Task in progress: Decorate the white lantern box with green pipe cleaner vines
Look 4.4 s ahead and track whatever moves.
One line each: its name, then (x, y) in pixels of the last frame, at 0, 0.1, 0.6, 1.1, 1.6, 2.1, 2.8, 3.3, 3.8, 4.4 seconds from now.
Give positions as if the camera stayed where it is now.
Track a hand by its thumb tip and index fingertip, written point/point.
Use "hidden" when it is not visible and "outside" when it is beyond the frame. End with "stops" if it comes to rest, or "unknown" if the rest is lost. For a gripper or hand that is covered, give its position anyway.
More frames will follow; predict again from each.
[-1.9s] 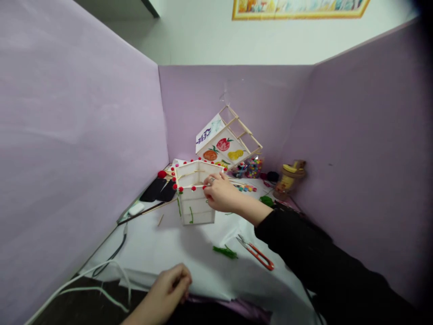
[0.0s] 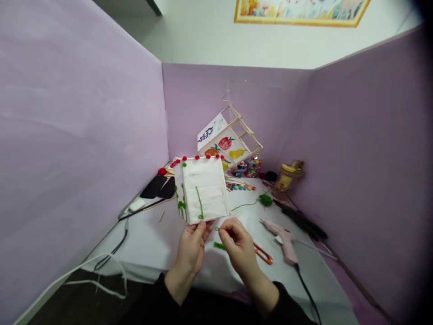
short green yarn piece: (217, 229) (214, 228) (211, 225) (230, 220) (211, 203) (211, 210) (224, 219) (228, 225) (219, 226) (214, 190)
left hand: (207, 220)/(207, 217) (208, 221)/(210, 222) (209, 227)/(210, 221) (206, 223)/(205, 221) (208, 227)/(207, 222) (209, 226)/(208, 220) (206, 223)/(206, 221) (208, 220)/(208, 213) (193, 225)/(199, 218) (202, 231)/(203, 228)
right hand: (221, 231)/(221, 239) (218, 230)/(216, 235) (216, 226)/(213, 228) (235, 221)/(234, 225) (216, 202)/(214, 205) (222, 206)/(221, 201) (233, 217)/(228, 217) (232, 221)/(230, 226) (227, 225)/(227, 229) (224, 189)/(221, 190)

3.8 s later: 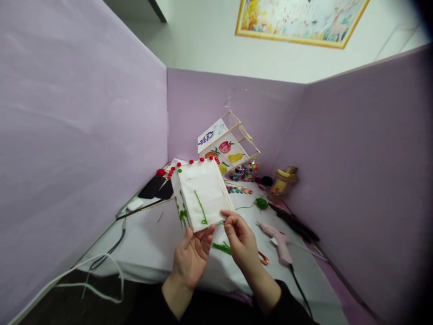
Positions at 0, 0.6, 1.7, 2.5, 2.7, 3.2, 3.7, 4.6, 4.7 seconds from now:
white lantern box with red pom-poms: (202, 193) (202, 195) (209, 194) (205, 193) (209, 191) (204, 192) (206, 203) stops
short green yarn piece: (221, 223) (217, 189) (219, 198) stops
pink hot glue gun: (278, 238) (278, 238) (272, 225) (251, 230) (253, 225) (255, 219) (250, 231) (244, 250) (244, 250)
left hand: (194, 224)/(199, 218) (201, 230)/(203, 227) (198, 230)/(200, 227) (197, 225)/(201, 224) (198, 219)/(200, 219) (199, 215)/(202, 210) (195, 237)/(197, 235) (191, 239)/(195, 235) (191, 239)/(195, 235)
right hand: (227, 224)/(227, 228) (224, 190)/(221, 191) (272, 235)/(275, 231) (242, 245)/(238, 238) (240, 241)/(237, 233) (241, 234)/(237, 227) unknown

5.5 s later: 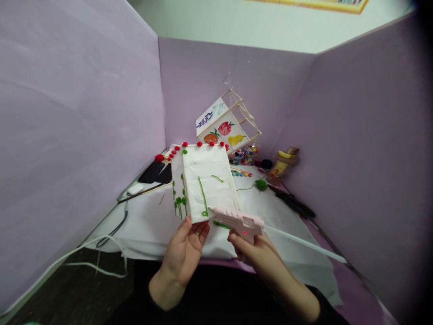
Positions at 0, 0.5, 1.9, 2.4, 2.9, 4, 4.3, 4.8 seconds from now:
short green yarn piece: (217, 178) (217, 178) (217, 178) (217, 178) (217, 178) (216, 201) (213, 210) (211, 211)
pink hot glue gun: (242, 224) (241, 224) (242, 222) (286, 195) (268, 208) hidden hidden hidden
left hand: (191, 216)/(194, 212) (191, 216)/(195, 213) (197, 222)/(195, 222) stops
right hand: (229, 235)/(231, 239) (229, 236)/(231, 238) (245, 239)/(244, 236) (291, 197)/(282, 210) (274, 206)/(273, 218) (222, 195)/(218, 200) (218, 203)/(215, 210) (215, 204)/(215, 210)

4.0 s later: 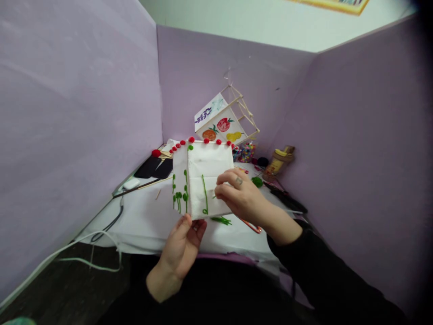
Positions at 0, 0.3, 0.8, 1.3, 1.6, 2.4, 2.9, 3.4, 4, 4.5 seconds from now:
short green yarn piece: (214, 196) (211, 205) (209, 207) (212, 203) (212, 202) (212, 202) (212, 201) (212, 201) (210, 203) (208, 205)
right hand: (220, 191)/(216, 196) (216, 199)/(213, 205) (213, 200)/(212, 205) (221, 209)/(215, 210) (220, 208)/(212, 208) (220, 207)/(212, 209) (218, 207)/(210, 209) (226, 200)/(220, 199) (218, 203)/(217, 205) (212, 209)/(211, 209)

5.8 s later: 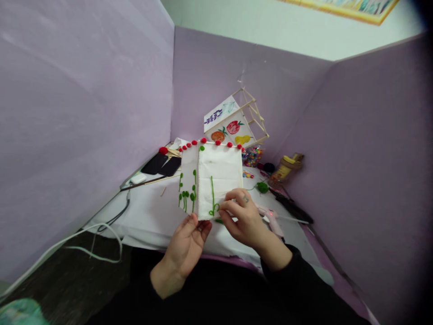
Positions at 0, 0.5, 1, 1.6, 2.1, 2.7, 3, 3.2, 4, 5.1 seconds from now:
right hand: (223, 211)/(220, 213) (226, 208)/(221, 210) (230, 191)/(221, 194) (232, 195)/(221, 206) (233, 198)/(221, 210) (217, 204)/(221, 206) (217, 201)/(221, 208) (224, 197)/(224, 204) (218, 200)/(215, 207) (217, 198)/(215, 203)

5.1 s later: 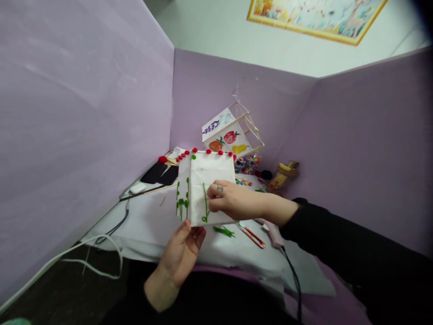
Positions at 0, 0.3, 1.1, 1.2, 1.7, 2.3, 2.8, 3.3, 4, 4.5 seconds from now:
short green yarn piece: (208, 213) (208, 212) (211, 209) (211, 209) (210, 211) (214, 212) (217, 210) (216, 209) (212, 211) (212, 212)
left hand: (191, 222)/(191, 217) (189, 221)/(190, 216) (188, 220)/(190, 214) (188, 220)/(190, 215) (191, 222)/(192, 219) (197, 223)/(197, 223) stops
right hand: (216, 207)/(214, 212) (218, 203)/(213, 214) (216, 202)/(210, 210) (218, 202)/(213, 207) (214, 208)/(216, 208) (217, 209)/(219, 215) (226, 208)/(224, 215) (226, 208)/(224, 211) (218, 214)/(216, 218) (217, 217)/(214, 220)

